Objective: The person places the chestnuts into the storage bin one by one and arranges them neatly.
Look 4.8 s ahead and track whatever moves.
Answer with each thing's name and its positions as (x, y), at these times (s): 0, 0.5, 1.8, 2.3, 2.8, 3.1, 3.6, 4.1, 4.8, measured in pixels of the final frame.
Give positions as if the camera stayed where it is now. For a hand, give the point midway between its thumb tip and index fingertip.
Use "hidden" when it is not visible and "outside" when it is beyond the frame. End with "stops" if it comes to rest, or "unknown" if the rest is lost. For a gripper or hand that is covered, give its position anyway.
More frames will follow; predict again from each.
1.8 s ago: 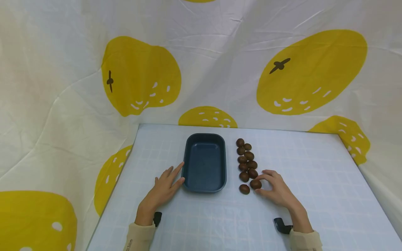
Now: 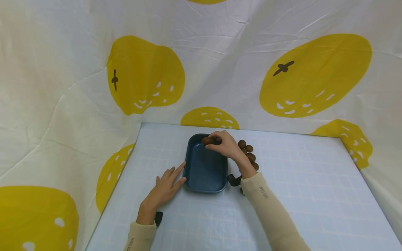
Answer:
brown chestnut: (207, 141) (198, 138) (199, 146) stops
right hand: (205, 143) (197, 139) (198, 148) (199, 146) (200, 142) (206, 143) (225, 145) (241, 150) (257, 163)

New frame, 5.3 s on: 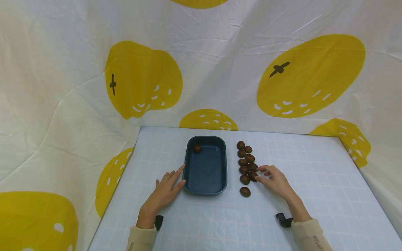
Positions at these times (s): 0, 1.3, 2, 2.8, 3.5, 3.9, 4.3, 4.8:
brown chestnut: (253, 176) (254, 177) (254, 176) (256, 176) (249, 167) (239, 161) (228, 154) (212, 143)
right hand: (257, 175) (256, 179) (256, 179) (259, 179) (250, 170) (241, 164) (229, 157) (212, 145)

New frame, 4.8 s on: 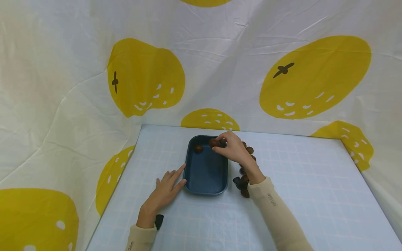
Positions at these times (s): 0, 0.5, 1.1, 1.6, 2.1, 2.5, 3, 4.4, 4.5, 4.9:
brown chestnut: (214, 143) (201, 142) (197, 150) (196, 154) stops
right hand: (214, 145) (200, 144) (196, 152) (195, 157) (195, 156) (196, 154) (197, 150) (238, 152) (241, 153) (251, 157)

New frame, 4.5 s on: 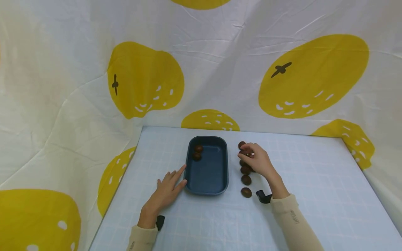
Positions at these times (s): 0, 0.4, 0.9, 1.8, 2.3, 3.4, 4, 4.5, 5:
brown chestnut: (254, 168) (254, 168) (254, 168) (254, 168) (253, 168) (254, 166) (249, 160) (240, 156) (229, 151)
right hand: (240, 153) (251, 157) (257, 162) (257, 169) (256, 169) (256, 167) (250, 162) (241, 157) (230, 154)

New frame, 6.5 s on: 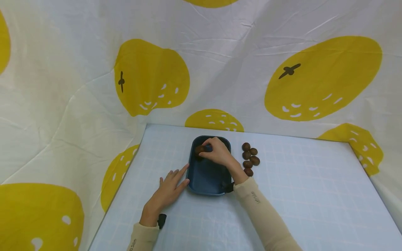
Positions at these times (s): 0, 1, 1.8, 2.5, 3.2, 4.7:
brown chestnut: (200, 150) (199, 159) (199, 163) stops
right hand: (200, 151) (197, 161) (197, 165) (198, 159) (211, 152) (255, 153)

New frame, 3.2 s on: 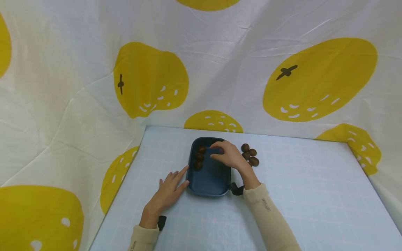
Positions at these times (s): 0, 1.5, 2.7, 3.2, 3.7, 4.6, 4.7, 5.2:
brown chestnut: (254, 161) (254, 161) (254, 161) (254, 161) (254, 161) (254, 158) (253, 158) (245, 156)
right hand: (210, 153) (253, 153) (256, 162) (256, 163) (257, 163) (256, 160) (254, 159) (247, 157)

